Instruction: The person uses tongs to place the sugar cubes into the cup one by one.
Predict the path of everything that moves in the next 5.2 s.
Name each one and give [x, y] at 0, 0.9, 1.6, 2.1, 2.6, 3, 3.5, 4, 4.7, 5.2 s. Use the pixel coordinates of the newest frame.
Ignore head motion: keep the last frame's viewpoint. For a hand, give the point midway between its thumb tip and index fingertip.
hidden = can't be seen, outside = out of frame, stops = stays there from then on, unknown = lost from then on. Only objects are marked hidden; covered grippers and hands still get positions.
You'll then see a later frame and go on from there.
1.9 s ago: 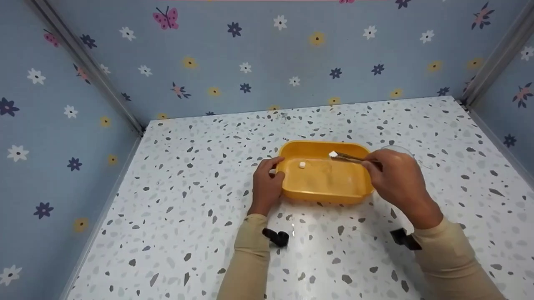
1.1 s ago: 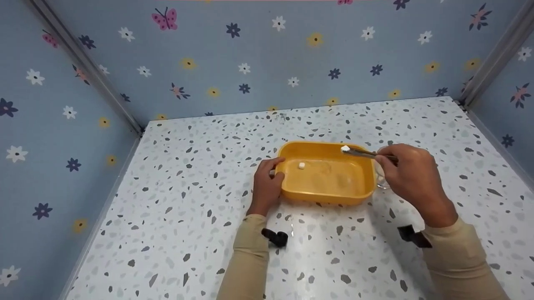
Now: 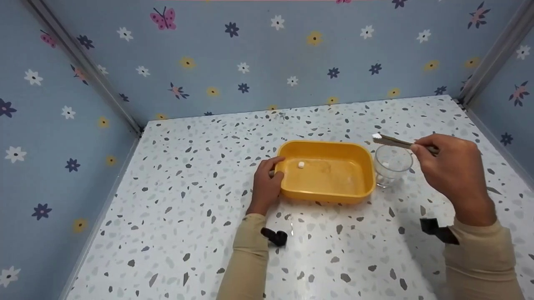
metal tongs: [405, 144] [414, 158] [405, 164] [405, 157] [398, 148] [386, 150] [370, 155] [355, 162] [341, 163] [334, 165]
white sugar cube: [376, 136] [391, 154] hidden hidden hidden hidden hidden hidden hidden hidden
right hand: [408, 143] [417, 155] [406, 159] [408, 156] [403, 147] [388, 148] [372, 153] [355, 159] [340, 161] [333, 163]

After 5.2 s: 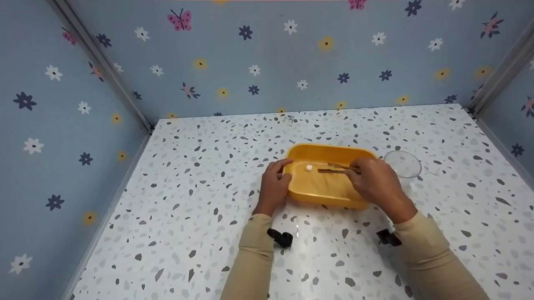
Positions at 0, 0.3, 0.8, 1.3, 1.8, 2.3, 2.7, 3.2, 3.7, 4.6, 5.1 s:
metal tongs: [342, 169] [340, 170] [333, 171] [328, 172] [326, 173] [325, 174] [325, 175] [326, 175] [330, 171] [347, 170] [352, 172]
white sugar cube: [309, 167] [309, 167] [309, 167] [309, 167] [309, 167] [309, 168] [306, 169] [308, 171] [312, 166] [328, 164] [333, 166]
right hand: [341, 167] [338, 167] [332, 168] [325, 171] [323, 174] [325, 176] [323, 177] [325, 176] [329, 172] [348, 171] [352, 173]

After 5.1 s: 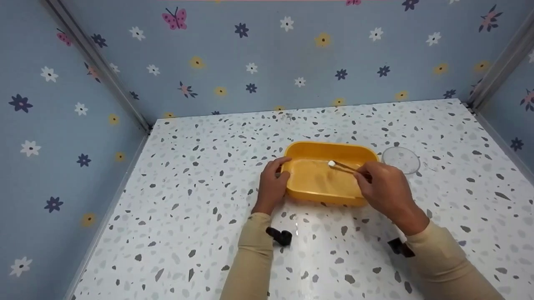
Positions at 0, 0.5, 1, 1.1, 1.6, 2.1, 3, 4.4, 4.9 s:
metal tongs: [350, 169] [353, 169] [358, 167] [359, 166] [370, 166] [367, 170] [369, 174] [368, 173] [373, 169]
white sugar cube: [331, 163] [334, 163] [340, 160] [341, 160] [353, 172] [353, 172] [353, 171] [354, 168] [357, 163]
right hand: [351, 170] [353, 171] [358, 168] [360, 168] [368, 165] [366, 169] [368, 173] [367, 172] [371, 169]

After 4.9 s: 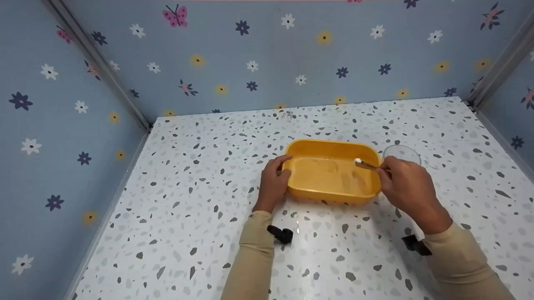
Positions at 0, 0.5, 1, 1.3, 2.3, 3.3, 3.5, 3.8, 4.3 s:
metal tongs: [374, 167] [384, 162] [397, 158] [407, 156] [408, 166] [410, 153] [398, 156] [378, 170] [353, 201]
white sugar cube: [358, 161] [367, 154] [379, 149] [389, 147] hidden hidden hidden hidden hidden
right hand: [372, 167] [382, 163] [397, 159] [409, 157] [410, 164] [415, 154] [398, 158] [377, 170] [352, 198]

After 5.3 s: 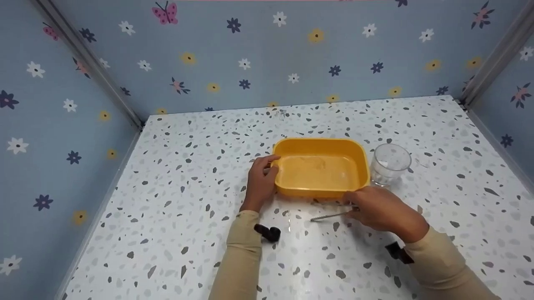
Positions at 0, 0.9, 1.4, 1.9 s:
right hand: [339, 209] [333, 216] [336, 178] [341, 155]

